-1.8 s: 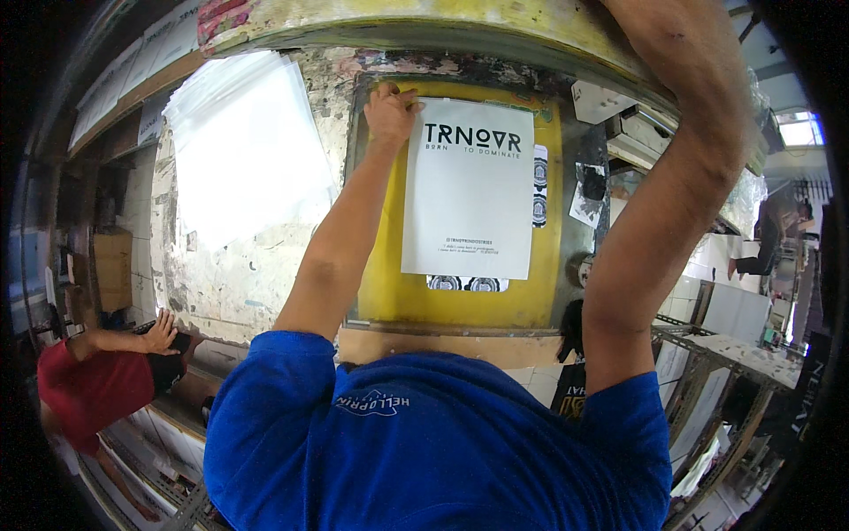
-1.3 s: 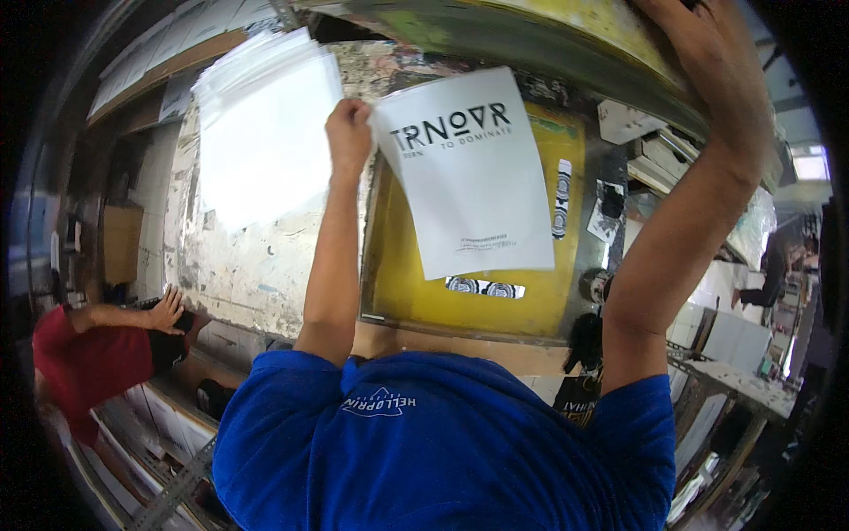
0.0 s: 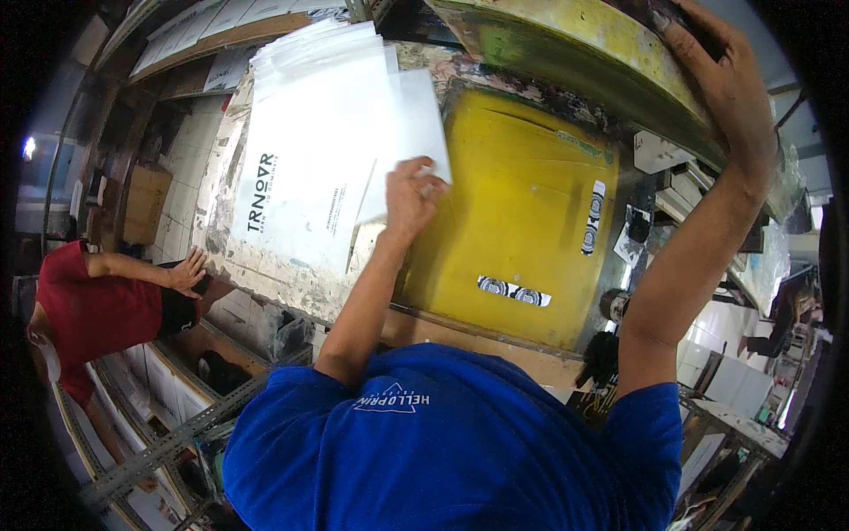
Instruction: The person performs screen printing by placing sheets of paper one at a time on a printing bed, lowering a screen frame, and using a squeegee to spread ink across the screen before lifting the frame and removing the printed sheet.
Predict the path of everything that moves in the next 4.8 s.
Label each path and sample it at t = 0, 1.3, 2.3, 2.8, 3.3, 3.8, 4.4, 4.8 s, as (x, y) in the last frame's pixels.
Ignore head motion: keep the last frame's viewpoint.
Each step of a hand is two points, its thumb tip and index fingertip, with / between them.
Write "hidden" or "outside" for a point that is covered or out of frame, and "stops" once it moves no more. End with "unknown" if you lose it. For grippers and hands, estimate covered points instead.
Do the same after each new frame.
ink-stained screen printing frame: (584, 56) (613, 88) (529, 190) (525, 194) (520, 191) (531, 191) (565, 171) (612, 108)
red ink-stained squeegee: (650, 13) hidden (522, 275) (543, 171) (548, 92) (549, 176) (590, 156) hidden
white sheet: (409, 139) (527, 205) hidden hidden hidden hidden (540, 254) (540, 254)
left hand: (445, 188)/(441, 184) (563, 270)/(578, 243) (434, 291)/(418, 249) (433, 297)/(415, 259) (437, 301)/(416, 258) (436, 295)/(413, 256) (417, 167)/(374, 133) (487, 116)/(478, 98)
right hand: (644, 28)/outside (649, 12)/outside (507, 281)/(502, 244) (541, 178)/(532, 139) (544, 94)/(533, 69) (542, 182)/(529, 155) (581, 207)/(604, 134) (635, 70)/(643, 33)

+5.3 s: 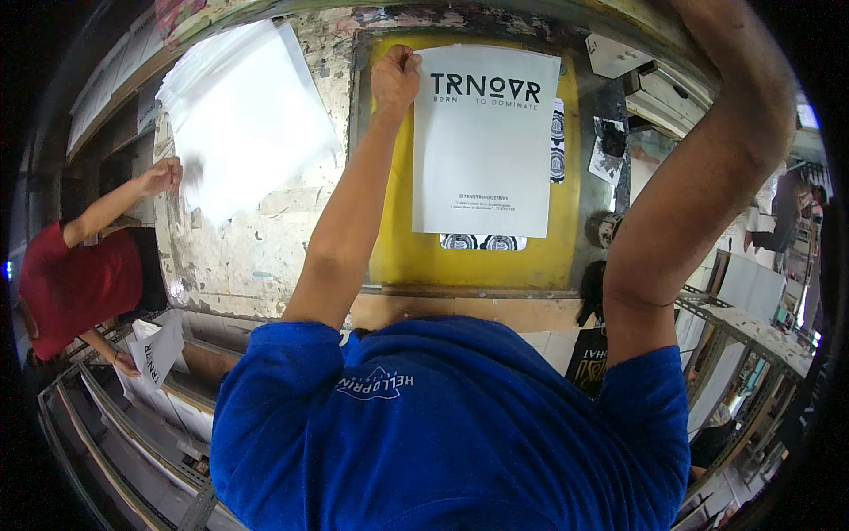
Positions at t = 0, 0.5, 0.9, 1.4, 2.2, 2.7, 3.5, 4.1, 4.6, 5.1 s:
ink-stained screen printing frame: (531, 7) outside outside outside outside outside (472, 141) (475, 130) (465, 132) (467, 132)
red ink-stained squeegee: hidden hidden outside outside hidden hidden (478, 209) (487, 138) (477, 20) (495, 60)
white sheet: (483, 142) (345, 151) (258, 229) (169, 347) stops
white sheet: hidden hidden hidden (253, 121) (460, 129) (482, 143) hidden hidden hidden hidden
left hand: (418, 60)/(413, 56) (255, 127)/(255, 125) (182, 265)/(182, 268) (344, 140)/(337, 136) (492, 176)/(490, 137) (507, 194)/(511, 156) (397, 261)/(346, 209) (400, 264)/(371, 230) (407, 273)/(372, 233) (404, 272)/(368, 233)

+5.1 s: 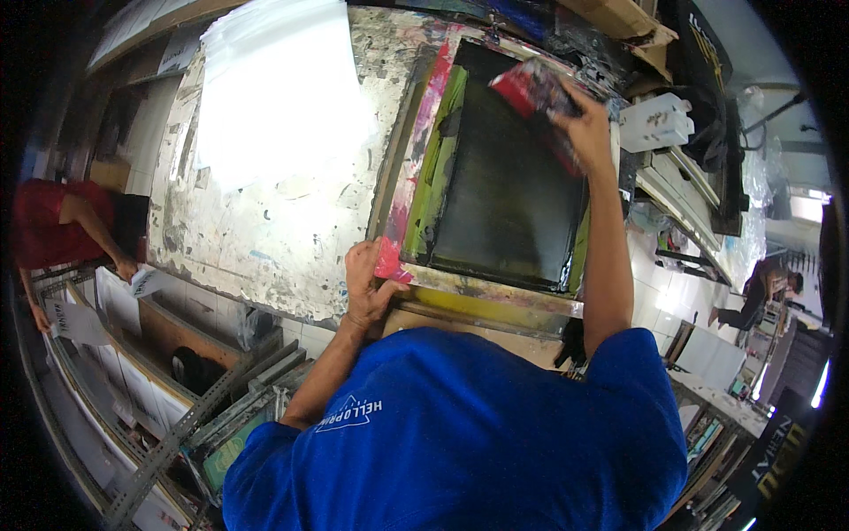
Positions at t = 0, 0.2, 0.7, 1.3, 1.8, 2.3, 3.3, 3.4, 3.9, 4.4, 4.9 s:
ink-stained screen printing frame: (501, 170) (518, 172) (605, 100) (646, 77) (634, 67) (602, 59) (617, 57) (631, 73) (655, 98) (605, 101) (513, 172)
red ink-stained squeegee: (544, 113) (530, 196) hidden hidden hidden (682, 18) hidden hidden hidden hidden (501, 258)
white sheet: hidden hidden (556, 215) (525, 186) (382, 176) (257, 218) (142, 286) (142, 286) (142, 286) hidden hidden
white sheet: hidden hidden hidden hidden hidden hidden (440, 162) (465, 164) (511, 180) (531, 196) (531, 196)
left hand: (410, 286)/(384, 240) (416, 274)/(381, 227) (440, 74)/(424, 53) (472, 96)/(470, 94) (259, 147)/(260, 144) (185, 210)/(175, 220) (475, 225)/(477, 203) (491, 234)/(499, 208) (521, 257)/(536, 231) (531, 249)/(528, 187) (412, 280)/(384, 232)
right hand: (550, 116)/(556, 78) (547, 215)/(550, 157) (691, 93)/(669, 26) (701, 35)/outside (704, 38)/outside (698, 46)/outside (707, 37)/(693, 3) (686, 25)/outside (711, 44)/outside (661, 79)/(666, 28) (493, 258)/(493, 222)

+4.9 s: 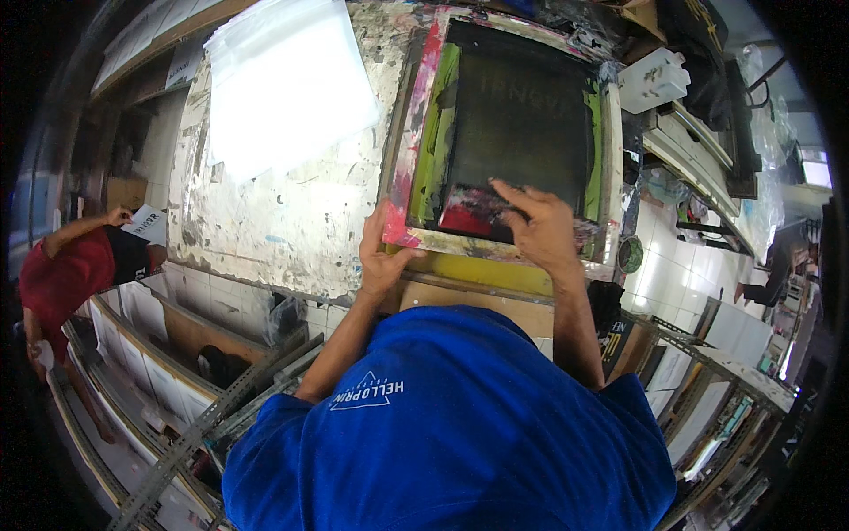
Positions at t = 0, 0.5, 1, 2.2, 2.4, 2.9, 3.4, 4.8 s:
ink-stained screen printing frame: (511, 135) (505, 138) (493, 138) (564, 37) outside outside outside outside
red ink-stained squeegee: (507, 219) (519, 134) (517, 41) (595, 4) outside outside outside hidden
white sheet: (523, 147) (523, 147) (523, 147) (523, 147) (523, 147) (534, 127) (357, 122) (151, 271)
left hand: (423, 252)/(392, 206) (416, 254)/(394, 216) (423, 258)/(396, 219) (434, 73)/(415, 50) (456, 61)/(444, 44) (457, 56)/(454, 55) (255, 146)/(255, 145) (457, 173)/(450, 140)
right hand: (500, 221)/(495, 183) (514, 142)/(502, 101) (515, 39)/(501, 13) (604, 47)/outside outside outside outside outside

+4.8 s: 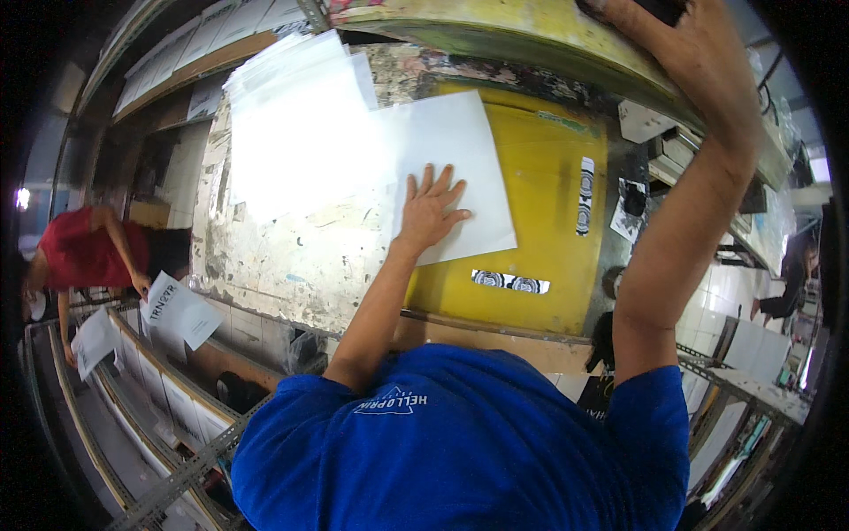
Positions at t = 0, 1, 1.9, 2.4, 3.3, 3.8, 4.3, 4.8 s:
ink-stained screen printing frame: (564, 42) (561, 72) (514, 174) (505, 182) (513, 180) (541, 145) (594, 41) (563, 28)
red ink-stained squeegee: hidden hidden (517, 250) (531, 115) (541, 144) (551, 120) (574, 53) (589, 3)
white sheet: (440, 178) (518, 193) hidden hidden hidden (522, 242) (519, 196) (498, 168)
left hand: (469, 216)/(461, 183) (531, 245)/(540, 208) (430, 290)/(410, 254) (434, 301)/(409, 260) (433, 296)/(404, 258) (369, 166)/(337, 134) (475, 107)/(465, 103) (392, 105)/(392, 107)
right hand: (569, 6)/outside (573, 15)/outside (512, 257)/(498, 217) (524, 122)/(512, 83) (547, 149)/(546, 105) (584, 167)/(559, 90) outside outside

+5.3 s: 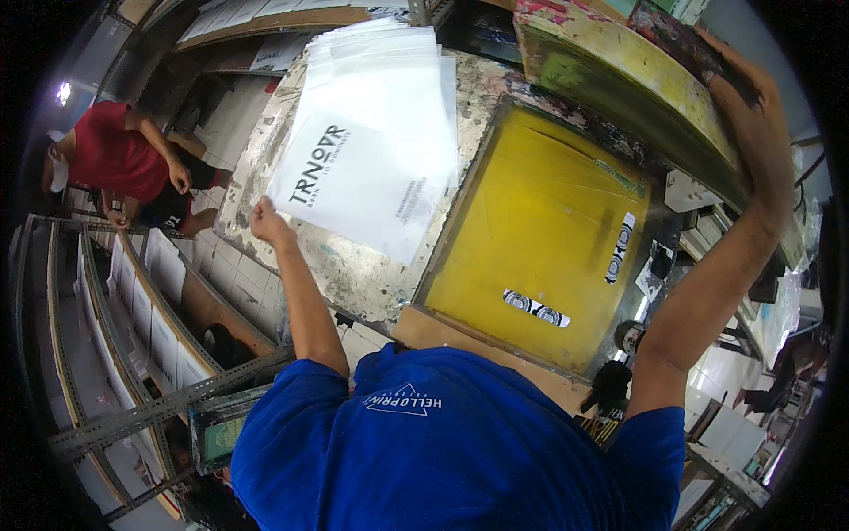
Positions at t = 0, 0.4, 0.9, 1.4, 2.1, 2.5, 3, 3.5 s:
ink-stained screen printing frame: (637, 100) (632, 95) (644, 102) (662, 117) (659, 130) (585, 208) (563, 210) (552, 211)
red ink-stained squeegee: (690, 50) (685, 47) (693, 59) hidden hidden (588, 226) (547, 286) (586, 169)
white sheet: (361, 186) (324, 201) (324, 201) (324, 201) (324, 201) hidden hidden hidden
white sheet: hidden hidden (447, 159) (546, 206) (563, 228) (554, 290) hidden hidden
left hand: (263, 196)/(265, 199) (315, 167)/(303, 165) (488, 208)/(488, 202) (556, 265)/(569, 230) (568, 290)/(586, 257) (496, 269)/(448, 181) (457, 299)/(447, 258) (461, 307)/(445, 264)
right hand: (716, 80)/(720, 59) (711, 82)/(709, 54) (700, 83)/(687, 43) (698, 69)/(691, 38) (694, 77)/(686, 44) (607, 248)/(613, 201) (536, 293)/(536, 252) (579, 176)/(577, 137)

